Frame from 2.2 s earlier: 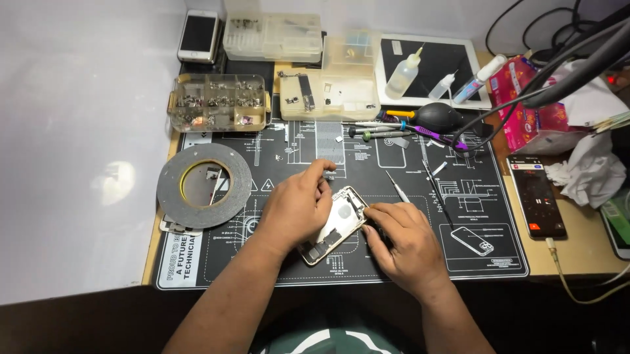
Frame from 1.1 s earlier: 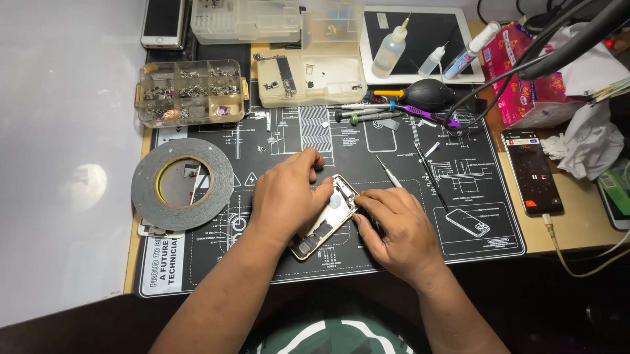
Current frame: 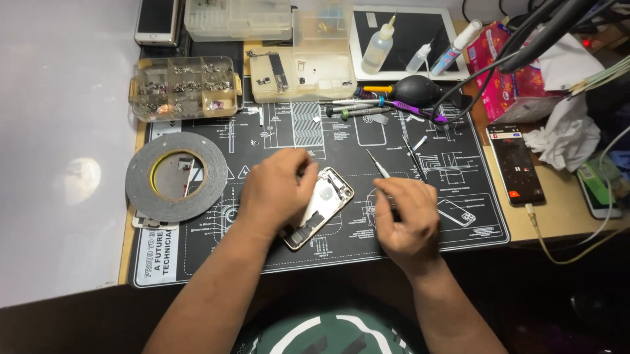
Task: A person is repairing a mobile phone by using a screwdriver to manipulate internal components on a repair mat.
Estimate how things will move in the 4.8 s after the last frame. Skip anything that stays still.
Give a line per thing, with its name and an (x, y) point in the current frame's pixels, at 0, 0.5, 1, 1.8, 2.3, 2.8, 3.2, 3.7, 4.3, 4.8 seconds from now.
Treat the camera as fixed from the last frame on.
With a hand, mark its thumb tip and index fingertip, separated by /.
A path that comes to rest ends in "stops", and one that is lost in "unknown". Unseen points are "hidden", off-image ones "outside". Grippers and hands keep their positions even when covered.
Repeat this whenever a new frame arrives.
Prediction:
silver screwdriver with red cap: (383, 172) (387, 168) (375, 130) (362, 150) (363, 149) (363, 152) (357, 157) stops
left hand: (315, 168)/(307, 171) (248, 125)/(257, 137) (243, 123)/(251, 134) (270, 133)/(276, 143) (272, 135)/(278, 144) (293, 162)/(296, 151) (299, 163)/(301, 157) (301, 164)/(303, 161) stops
right hand: (380, 193)/(372, 184) (385, 172)/(392, 175) (364, 130)/(371, 121) (353, 150)/(354, 145) (355, 151)/(358, 147) (356, 149)/(359, 147) (352, 155)/(354, 153) stops

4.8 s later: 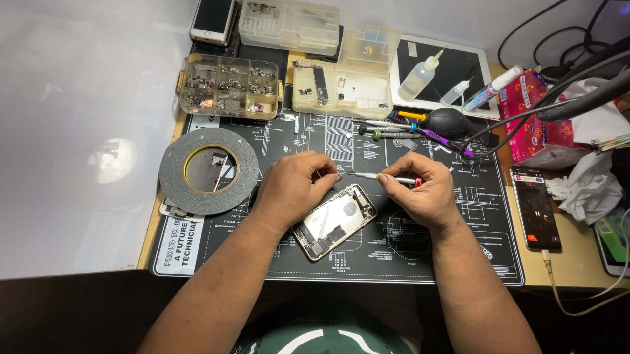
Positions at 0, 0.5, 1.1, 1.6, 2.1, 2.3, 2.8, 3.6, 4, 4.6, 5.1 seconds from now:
silver screwdriver with red cap: (385, 177) (385, 178) (384, 178) (384, 178) (396, 175) (406, 191) (388, 222) (386, 224) (381, 221) (378, 218) (375, 219)
left hand: (333, 177)/(336, 174) (331, 175)/(336, 172) (332, 176)/(336, 174) (333, 177)/(336, 174) (333, 178)/(332, 173) (333, 178)/(333, 179) (347, 190)/(348, 184) stops
right hand: (381, 174)/(384, 174) (380, 175)/(384, 176) (382, 177)/(385, 177) (383, 176)/(385, 178) (394, 173)/(395, 171) (408, 193)/(408, 193) (389, 220)/(385, 213) (383, 221)/(380, 213) (372, 222)/(379, 214) (379, 214)/(379, 223) (374, 217)/(376, 222)

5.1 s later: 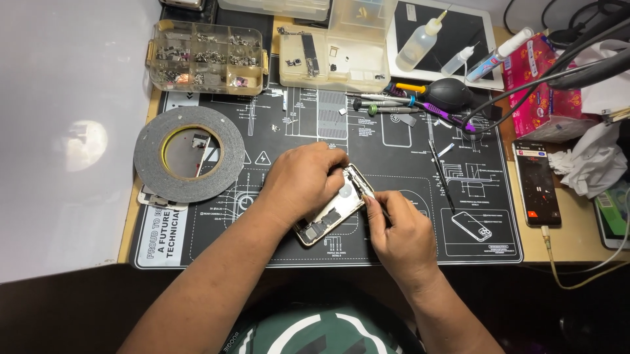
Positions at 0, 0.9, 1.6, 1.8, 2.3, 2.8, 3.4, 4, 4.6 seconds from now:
silver screwdriver with red cap: (372, 201) (372, 198) (375, 204) (375, 201) (373, 200) (374, 199) (380, 201) stops
left hand: (340, 172)/(345, 162) (338, 175)/(344, 161) (338, 175)/(344, 160) (338, 175)/(344, 161) (339, 175)/(344, 157) (339, 175)/(344, 158) (326, 169)/(338, 154) (338, 171)/(334, 173) (337, 167)/(332, 170)
right hand: (371, 199)/(373, 203) (370, 199)/(373, 204) (367, 198)/(372, 199) (369, 198)/(373, 201) (368, 197)/(370, 198) (369, 196)/(370, 199) (377, 197)/(375, 200) (384, 193)/(383, 196) (382, 194)/(382, 195)

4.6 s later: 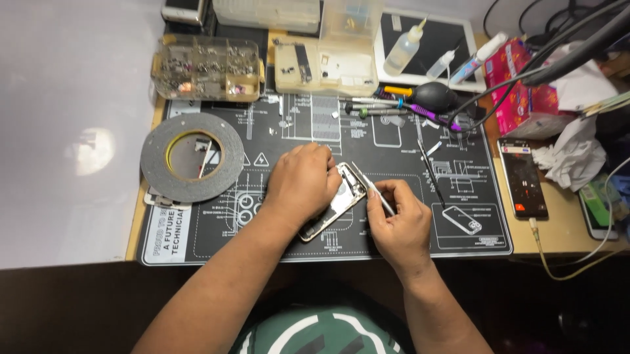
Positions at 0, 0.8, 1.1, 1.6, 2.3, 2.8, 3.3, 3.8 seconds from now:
opened phone housing: (332, 203) (333, 203) (330, 203) (338, 196) (363, 192) (367, 187) (368, 192) (362, 183)
silver screwdriver with red cap: (376, 194) (394, 160) (389, 166) (396, 172) (405, 188) (395, 191) stops
left hand: (332, 167)/(327, 171) (336, 170)/(332, 171) (330, 173)/(321, 169) (333, 172)/(324, 173) (366, 181)/(353, 181) (369, 178)/(355, 186) (368, 183)/(351, 191) (355, 171)/(350, 175)
right hand: (374, 190)/(375, 191) (392, 166)/(389, 150) (388, 170)/(384, 154) (388, 182)/(393, 172) (386, 185)/(382, 177) (379, 191)/(388, 193) (377, 191)/(383, 196) (382, 188)/(390, 179)

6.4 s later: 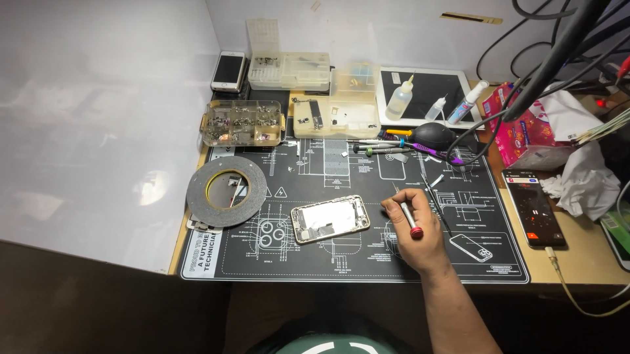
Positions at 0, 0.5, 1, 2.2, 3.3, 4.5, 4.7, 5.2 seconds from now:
silver screwdriver with red cap: (408, 214) (404, 213) (403, 218) (390, 160) (402, 158) (389, 161) stops
right hand: (391, 204)/(394, 201) (388, 203)/(390, 199) (387, 211)/(382, 209) (376, 158)/(376, 166) (385, 151)/(384, 162) (384, 156)/(379, 158) (382, 158)/(378, 159) (378, 158)/(375, 159)

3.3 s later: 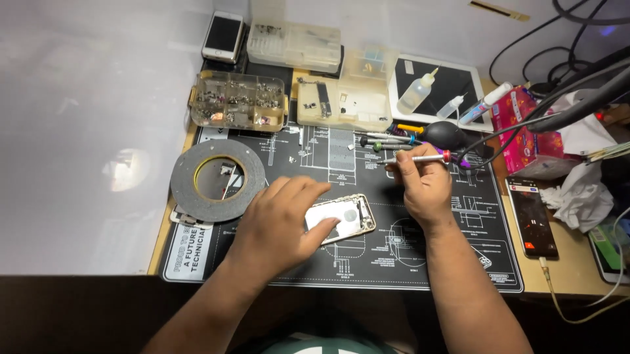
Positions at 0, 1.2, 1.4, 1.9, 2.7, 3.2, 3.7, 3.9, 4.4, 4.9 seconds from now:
silver screwdriver with red cap: (417, 159) (405, 163) (405, 164) (402, 164) (387, 230) (369, 242) (374, 238) stops
left hand: (336, 223)/(331, 187) (354, 169)/(358, 167) (351, 168)/(357, 169) (352, 167)/(356, 166) (333, 199)/(336, 199) (330, 195)/(334, 203) (342, 198)/(339, 199) (343, 196)/(339, 198) (337, 201)/(338, 200) (338, 199)/(338, 200)
right hand: (400, 150)/(397, 162) (401, 157)/(394, 158) (399, 159)/(392, 159) (395, 159)/(389, 159) (388, 239)/(386, 220) (368, 245)/(367, 232) (374, 239)/(373, 232) (373, 236)/(371, 231) stops

